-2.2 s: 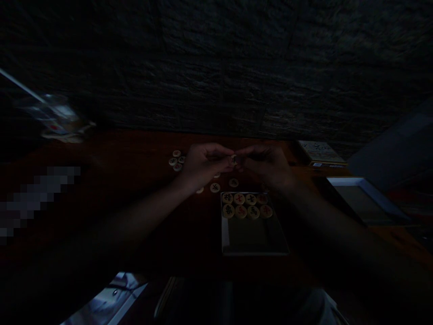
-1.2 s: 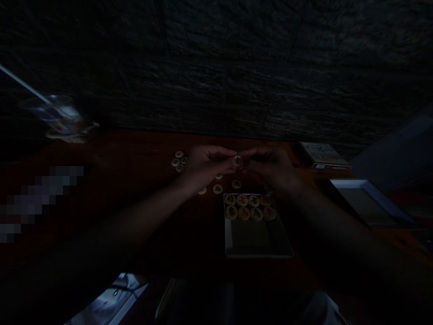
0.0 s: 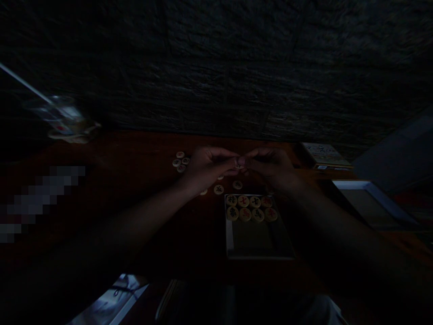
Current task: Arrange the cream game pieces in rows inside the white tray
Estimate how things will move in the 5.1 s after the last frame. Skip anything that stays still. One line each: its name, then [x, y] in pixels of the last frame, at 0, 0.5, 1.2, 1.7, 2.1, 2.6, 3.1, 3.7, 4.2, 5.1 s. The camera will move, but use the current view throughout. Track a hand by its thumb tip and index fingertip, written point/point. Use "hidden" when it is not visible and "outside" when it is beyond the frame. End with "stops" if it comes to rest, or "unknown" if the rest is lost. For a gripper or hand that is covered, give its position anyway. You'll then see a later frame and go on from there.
round cream game piece: [239, 163] [240, 165] [238, 158] [240, 159] [239, 158] [239, 161] [238, 157] [241, 160] [240, 154] [239, 156]
left hand: [247, 159]/[243, 158] [248, 166]/[240, 160] [244, 164]/[239, 154] [247, 167]/[243, 155] [243, 165]/[240, 152] [246, 157]/[242, 156] [244, 163]/[241, 151] [248, 168]/[247, 157] [244, 158]/[241, 148] [242, 152]/[241, 158]
right hand: [239, 161]/[239, 162] [238, 160]/[238, 160] [239, 162]/[237, 157] [237, 164]/[238, 161] [240, 165]/[238, 155] [238, 160]/[238, 159] [239, 162]/[238, 154] [238, 158]/[241, 162] [239, 163]/[238, 152] [239, 162]/[237, 149]

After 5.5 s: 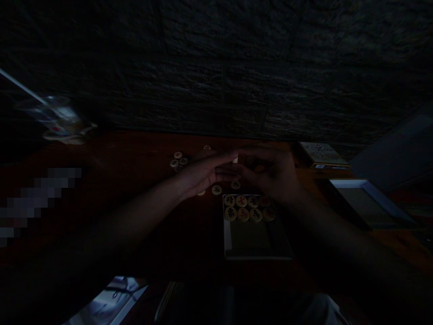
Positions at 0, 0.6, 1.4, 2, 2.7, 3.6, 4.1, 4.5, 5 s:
left hand: [238, 154]/[239, 160] [238, 156]/[239, 161] [238, 158]/[239, 161] [240, 160]/[240, 161] stops

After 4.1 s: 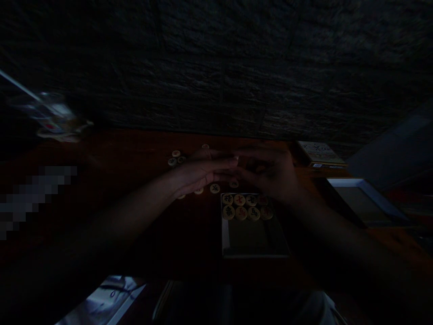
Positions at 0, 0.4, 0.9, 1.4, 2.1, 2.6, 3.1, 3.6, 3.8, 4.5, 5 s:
left hand: [240, 161]/[240, 161] [239, 161]/[241, 160] [239, 161]/[239, 159] [237, 157]/[238, 158] [241, 163]/[241, 152] [240, 165]/[244, 152] [240, 161]/[242, 155] [243, 168]/[240, 157] [243, 166]/[241, 154] [242, 170]/[244, 160] [239, 160]/[239, 150]
right hand: [233, 170]/[230, 153] [233, 170]/[230, 152] [233, 171]/[229, 152] [234, 167]/[233, 151] [234, 156]/[238, 158] [234, 157]/[236, 162] [233, 157]/[236, 164] [231, 162]/[235, 160] [232, 159]/[235, 161] [233, 158]/[237, 166] [231, 164]/[234, 160]

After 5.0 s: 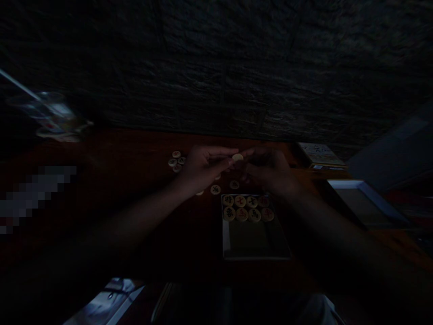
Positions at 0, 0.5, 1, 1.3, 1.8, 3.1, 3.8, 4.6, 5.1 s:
round cream game piece: [237, 158] [237, 158] [236, 157] [236, 160] [237, 169] hidden [230, 228] stops
left hand: [240, 161]/[240, 151] [236, 158]/[236, 153] [238, 154]/[239, 151] [237, 155]/[238, 152] [242, 160]/[238, 149] [243, 170]/[246, 173] [189, 111]/[195, 114] [190, 154]/[193, 155] [209, 166]/[213, 162]
right hand: [232, 165]/[235, 161] [237, 157]/[233, 159] [237, 166]/[233, 152] [235, 168]/[235, 159] [239, 177]/[233, 169] [252, 234]/[225, 231] [246, 145]/[243, 152] [249, 152]/[244, 155] [258, 147]/[256, 154]

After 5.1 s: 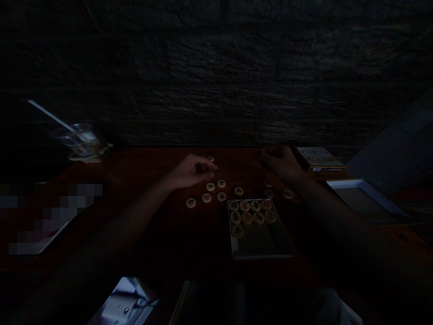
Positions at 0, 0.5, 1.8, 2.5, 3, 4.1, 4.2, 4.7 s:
round cream game piece: [222, 196] [222, 196] [242, 162] [234, 167] stops
left hand: [214, 176]/[217, 171] [216, 187]/[218, 183] [246, 168]/[244, 159] [238, 165]/[237, 161] stops
right hand: [257, 155]/[257, 162] [241, 178]/[236, 179] [238, 161]/[238, 165] [235, 165]/[234, 169] [236, 165]/[236, 167] [235, 166]/[235, 165] [235, 164]/[235, 167] [237, 162]/[234, 166]

